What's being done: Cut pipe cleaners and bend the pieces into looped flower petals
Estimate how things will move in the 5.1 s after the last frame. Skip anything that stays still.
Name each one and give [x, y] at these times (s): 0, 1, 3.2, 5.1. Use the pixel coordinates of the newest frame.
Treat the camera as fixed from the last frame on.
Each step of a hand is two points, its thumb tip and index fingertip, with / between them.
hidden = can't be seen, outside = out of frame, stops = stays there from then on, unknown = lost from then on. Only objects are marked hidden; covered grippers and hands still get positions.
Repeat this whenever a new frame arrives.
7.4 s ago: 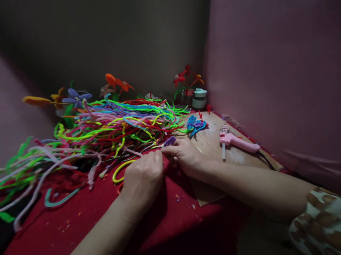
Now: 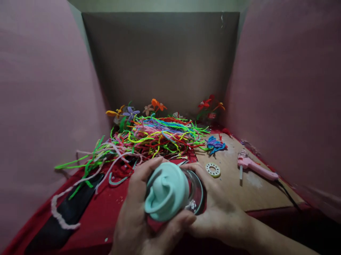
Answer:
glass cup with mint sleeve: [194, 194] hidden [218, 124] [221, 123]
mint green cup lid: [166, 191] [192, 228] [219, 115] [222, 116]
left hand: [179, 201]/[158, 162] outside/[215, 192] [165, 151]/[167, 150] [147, 101]/[148, 99]

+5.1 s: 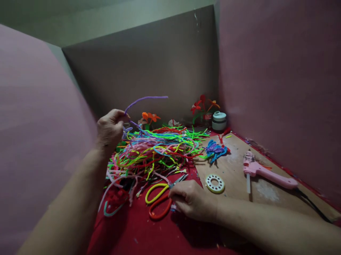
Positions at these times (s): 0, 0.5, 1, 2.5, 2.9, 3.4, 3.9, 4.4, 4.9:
red and yellow scissors: [165, 194] [165, 194] [165, 194] [165, 194] [165, 194] [165, 194] [166, 193] [165, 185] [166, 178]
long purple pipe cleaner: [131, 106] [111, 108] [110, 98] [159, 165] [154, 159] [177, 169] [183, 163] [188, 158] [190, 155]
left hand: [129, 121]/[130, 119] [112, 120]/[112, 119] [122, 125]/[123, 126] [125, 157]/[123, 161] [141, 160]/[137, 161] [174, 173]/[173, 170] [164, 191]/[165, 189] [161, 189]/[163, 183] [159, 186]/[165, 172]
right hand: [176, 200]/[171, 204] [177, 202]/[170, 206] [173, 196]/[168, 197] [191, 148]/[187, 153] [180, 177]/[171, 159] [180, 170]/[178, 171] [182, 166]/[182, 171] [185, 159]/[186, 159] [185, 158]/[184, 160]

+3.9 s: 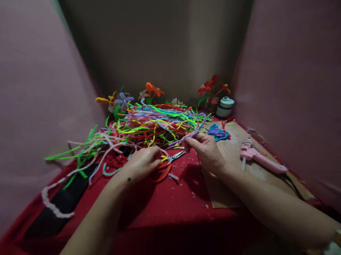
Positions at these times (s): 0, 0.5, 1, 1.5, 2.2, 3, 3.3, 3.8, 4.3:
red and yellow scissors: [165, 162] [164, 156] [167, 149] [166, 150] [168, 152] [168, 153] [169, 155] [161, 155] [167, 157]
long purple pipe cleaner: [188, 137] [192, 133] [196, 131] [195, 131] [193, 133] [191, 135] stops
left hand: [163, 160]/[164, 159] [160, 159]/[162, 155] [159, 155]/[165, 144] [160, 155]/[164, 145] [161, 156]/[165, 147] [159, 158]/[164, 150] [162, 160]/[166, 155] [159, 158]/[161, 153] [169, 155]/[169, 148]
right hand: [186, 139]/[186, 143] [190, 134]/[190, 134] [190, 133]/[189, 134] [188, 135]/[186, 136] [186, 137]/[187, 141] [185, 139]/[186, 142] [186, 140]/[187, 143] [190, 138]/[189, 140] [185, 141]/[185, 141]

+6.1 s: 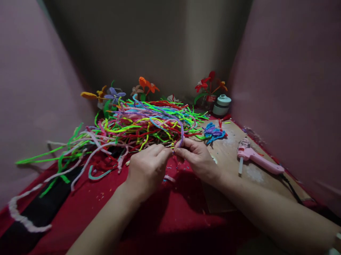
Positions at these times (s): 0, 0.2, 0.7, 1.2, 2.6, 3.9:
long purple pipe cleaner: [181, 142] [181, 142] [184, 139] [183, 142] [209, 174] [199, 178]
left hand: [170, 155]/[172, 155] [167, 158]/[170, 151] [160, 156]/[162, 151] [165, 160]/[168, 161] [178, 151]/[177, 148] [169, 150]/[167, 152]
right hand: [175, 150]/[176, 154] [177, 145]/[178, 149] [187, 132]/[190, 134] [185, 135]/[186, 137] [181, 143]/[184, 146] [179, 155]/[180, 155]

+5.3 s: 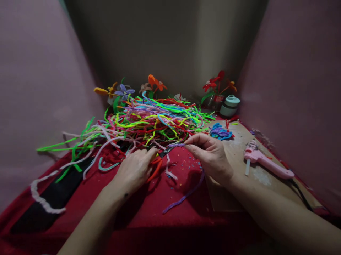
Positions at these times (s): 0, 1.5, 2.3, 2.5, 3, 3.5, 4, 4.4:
red and yellow scissors: [159, 157] [155, 147] [155, 146] [155, 146] [155, 145] [156, 163] [154, 165] [153, 166]
long purple pipe cleaner: [203, 174] [202, 187] [203, 186] [203, 187] [203, 185] [203, 182] stops
left hand: [151, 162]/[155, 157] [174, 152]/[164, 137] [174, 154]/[165, 139] [173, 154]/[166, 140] [168, 151]/[161, 138] [146, 171]/[152, 152] [143, 174]/[149, 155] [142, 175]/[149, 156]
right hand: [186, 146]/[187, 146] [177, 156]/[175, 158] [179, 157]/[179, 158] [179, 158]/[179, 158] [180, 154]/[180, 155] [185, 145]/[184, 146] [183, 148]/[183, 149] [182, 148]/[183, 150]

